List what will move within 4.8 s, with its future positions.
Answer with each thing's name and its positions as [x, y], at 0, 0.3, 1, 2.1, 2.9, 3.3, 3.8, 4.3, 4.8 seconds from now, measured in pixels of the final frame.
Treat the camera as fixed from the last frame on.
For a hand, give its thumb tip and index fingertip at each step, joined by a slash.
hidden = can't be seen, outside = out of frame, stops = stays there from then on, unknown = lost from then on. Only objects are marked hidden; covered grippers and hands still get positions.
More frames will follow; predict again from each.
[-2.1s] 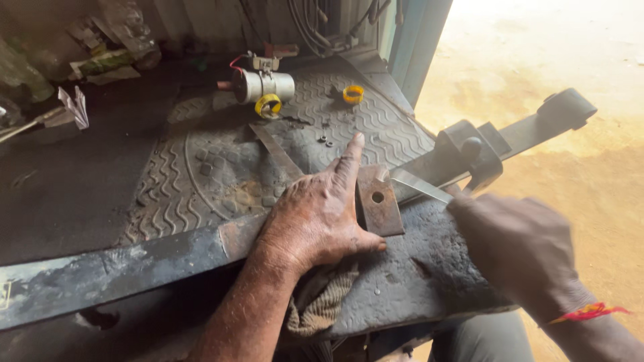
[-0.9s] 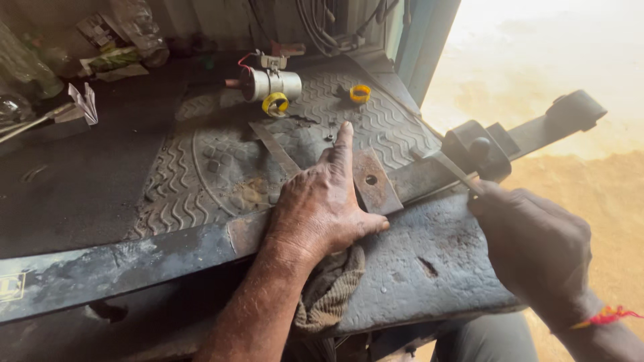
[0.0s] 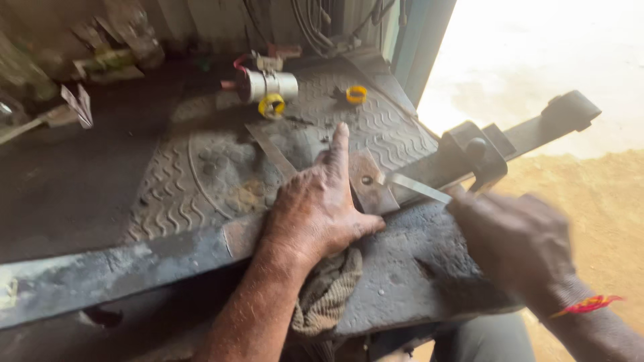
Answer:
rusty metal plate with a hole: [369, 183] [365, 183] [368, 187] [367, 185] [364, 186] [364, 188] [362, 188] [389, 183] [368, 171]
steel ring spanner: [446, 198] [452, 185] [445, 196] [464, 193] [440, 195] [424, 206] [452, 185] [462, 193] [457, 198]
left hand: [380, 227]/[334, 115] [376, 230]/[331, 117] [377, 231]/[331, 119] [376, 230]/[331, 120] [374, 230]/[326, 119] [375, 234]/[324, 118] [375, 236]/[333, 116] [392, 214]/[364, 114] [371, 183]/[337, 131]
right hand: [462, 210]/[452, 195] [468, 197]/[456, 189] [462, 208]/[453, 199] [481, 209]/[468, 206] [455, 214]/[446, 206] [446, 217]/[430, 208] [461, 211]/[451, 202] [460, 208]/[463, 203] [454, 212]/[458, 206]

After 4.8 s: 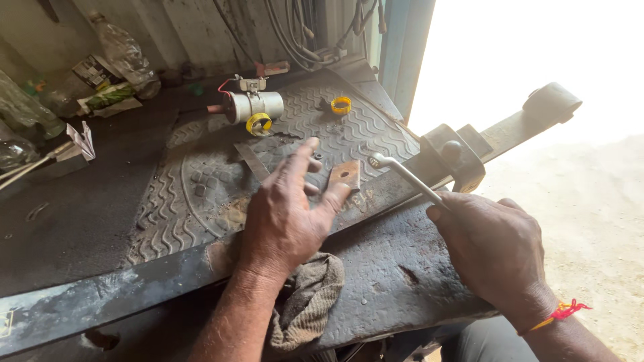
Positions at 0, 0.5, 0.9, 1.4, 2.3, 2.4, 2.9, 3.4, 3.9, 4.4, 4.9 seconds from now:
rusty metal plate with a hole: [344, 178] [351, 162] [338, 162] [348, 194] [366, 211] [367, 210] [359, 210] [358, 207] stops
steel ring spanner: [436, 199] [433, 193] [446, 174] [454, 185] [462, 195] [460, 200] [433, 180] [429, 175] [412, 141] [403, 143] [409, 147]
left hand: [347, 190]/[312, 142] [363, 162]/[322, 149] [337, 159]/[319, 126] [360, 223]/[337, 174] [374, 262]/[352, 152] [374, 258]/[353, 149] [370, 257]/[333, 134] [370, 260]/[331, 132] [371, 264]/[328, 136] [371, 267]/[325, 137] [369, 267]/[324, 141]
right hand: [433, 213]/[437, 207] [431, 210]/[434, 201] [445, 189]/[447, 179] [451, 193]/[453, 190] [417, 206]/[430, 202] [415, 209]/[427, 203] [416, 172]/[413, 188] [404, 172]/[400, 184] [414, 152]/[386, 159] [412, 158]/[386, 171] [411, 161]/[389, 167]

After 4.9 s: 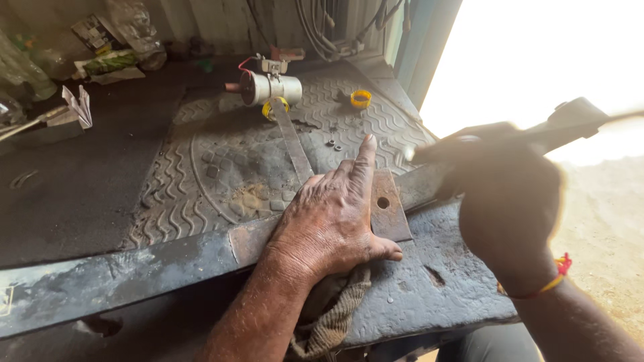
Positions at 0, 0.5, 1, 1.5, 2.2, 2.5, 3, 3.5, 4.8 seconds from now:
steel ring spanner: [458, 148] [460, 152] [409, 173] [350, 125] [369, 118] stops
long flat hacksaw blade: [303, 168] [303, 168] [303, 168] [303, 168] [365, 140] [446, 181] [414, 198] [408, 196] [634, 249]
left hand: [401, 268]/[360, 135] [404, 267]/[364, 132] [405, 267]/[353, 132] [313, 139]/[263, 87] [331, 149]/[288, 101] [412, 256]/[354, 132] [402, 262]/[352, 160] [398, 256]/[351, 186] [404, 275]/[369, 160]
right hand: [458, 163]/[434, 167] [423, 173]/[402, 170] [420, 174]/[397, 170] [366, 138]/[365, 131] [382, 132]/[365, 101] [479, 207]/[451, 172] [418, 202]/[413, 168] [412, 202]/[397, 173] [527, 226]/[518, 190]

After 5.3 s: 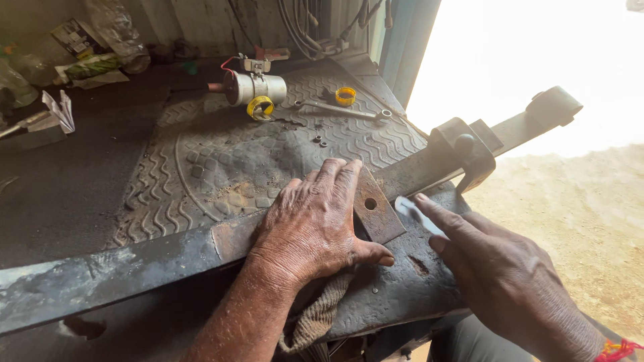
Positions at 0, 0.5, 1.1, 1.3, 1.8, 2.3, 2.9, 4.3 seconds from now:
long flat hacksaw blade: [523, 282] [559, 272] [571, 289] [536, 247] [534, 243] [537, 266] [569, 306] [522, 253]
left hand: [394, 266]/[357, 153] [392, 263]/[356, 158] [393, 262]/[354, 162] [393, 263]/[357, 165] [385, 260]/[353, 176] [386, 264]/[350, 164] [388, 265]/[355, 158] [383, 260]/[338, 124]
right hand: [437, 249]/[420, 199] [430, 231]/[404, 204] [434, 242]/[402, 201] [432, 215]/[396, 191] [422, 208]/[387, 182] [420, 223]/[386, 194] [425, 257]/[402, 229] [405, 227]/[374, 203]

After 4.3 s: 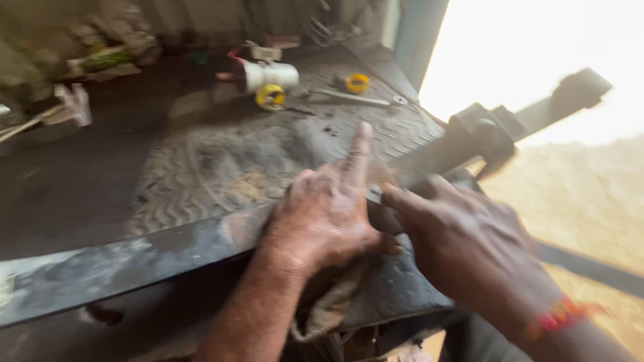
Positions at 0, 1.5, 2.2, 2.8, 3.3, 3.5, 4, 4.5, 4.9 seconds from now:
rusty metal plate with a hole: [380, 196] [383, 201] [389, 204] [398, 202] [387, 199] stops
long flat hacksaw blade: [540, 251] [542, 273] [535, 239] [570, 277] [538, 241] [541, 248] [565, 272] [561, 263] [544, 233]
left hand: [398, 259]/[351, 124] [399, 261]/[358, 132] [405, 260]/[370, 129] [402, 252]/[365, 133] [400, 257]/[362, 133] [398, 258]/[363, 129] [400, 259]/[364, 127] [397, 257]/[358, 132] [397, 256]/[358, 133]
right hand: [419, 226]/[388, 202] [426, 224]/[397, 204] [415, 202]/[396, 188] [438, 225]/[413, 196] [424, 199]/[403, 179] [422, 202]/[406, 188] [439, 220]/[419, 202] [440, 210]/[416, 191] [431, 187]/[406, 171]

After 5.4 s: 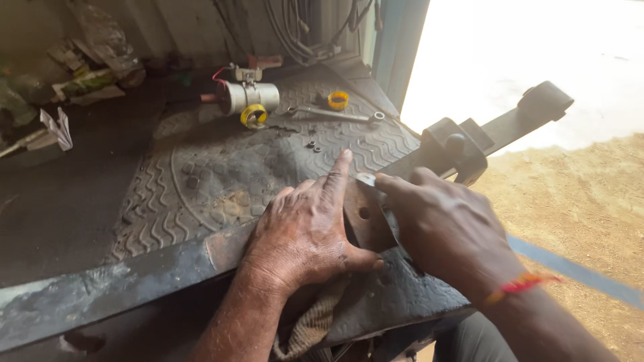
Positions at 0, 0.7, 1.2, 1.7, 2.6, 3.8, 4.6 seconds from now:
rusty metal plate with a hole: [366, 214] [374, 201] [363, 191] [359, 194] [354, 198] [362, 210] [353, 203]
long flat hacksaw blade: [510, 242] [541, 288] [575, 297] [560, 262] [537, 227] [556, 302] [546, 300]
left hand: [378, 274]/[339, 150] [372, 243]/[355, 171] [361, 220]/[352, 168] [366, 220]/[356, 169] [364, 226]/[356, 172] [351, 230]/[343, 152] [376, 244]/[332, 160]
right hand: [401, 199]/[383, 183] [425, 228]/[416, 196] [445, 231]/[431, 206] [430, 208]/[413, 196] [425, 192]/[401, 184] [430, 245]/[417, 215] [415, 245]/[401, 218]

